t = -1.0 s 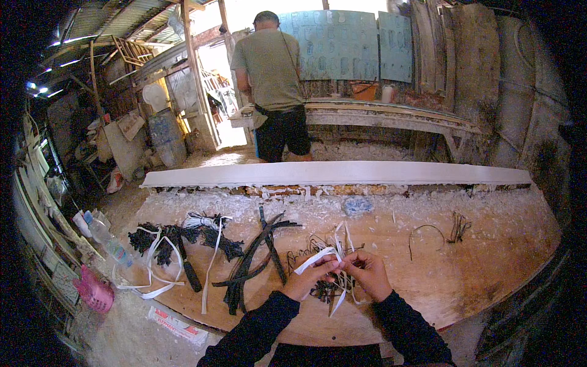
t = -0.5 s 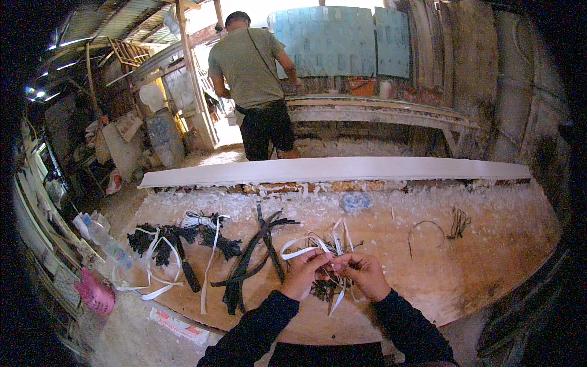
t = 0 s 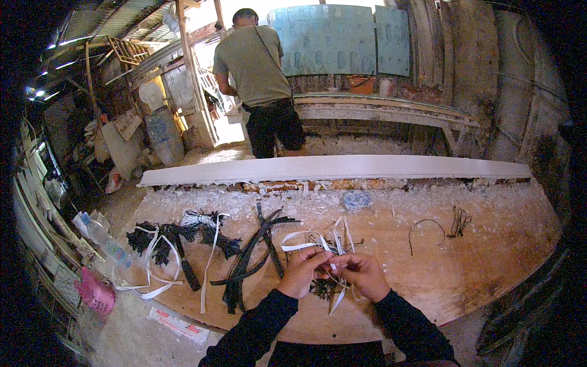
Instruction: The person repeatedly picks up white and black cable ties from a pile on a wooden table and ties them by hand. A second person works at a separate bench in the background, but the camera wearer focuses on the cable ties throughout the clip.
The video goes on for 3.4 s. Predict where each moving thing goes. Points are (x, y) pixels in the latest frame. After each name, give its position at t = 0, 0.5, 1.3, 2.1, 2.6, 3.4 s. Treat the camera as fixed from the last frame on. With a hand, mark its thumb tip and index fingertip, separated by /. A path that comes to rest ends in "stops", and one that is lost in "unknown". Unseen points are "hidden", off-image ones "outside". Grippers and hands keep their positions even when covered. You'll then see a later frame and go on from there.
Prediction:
white cable tie strip: (310, 245) (308, 254) (311, 250) (348, 247) (339, 248) (351, 239)
right hand: (336, 270)/(332, 263) (342, 260)/(338, 260) (342, 275)/(342, 271) (348, 270)/(342, 262) (341, 274)/(337, 269) (342, 273)/(339, 265)

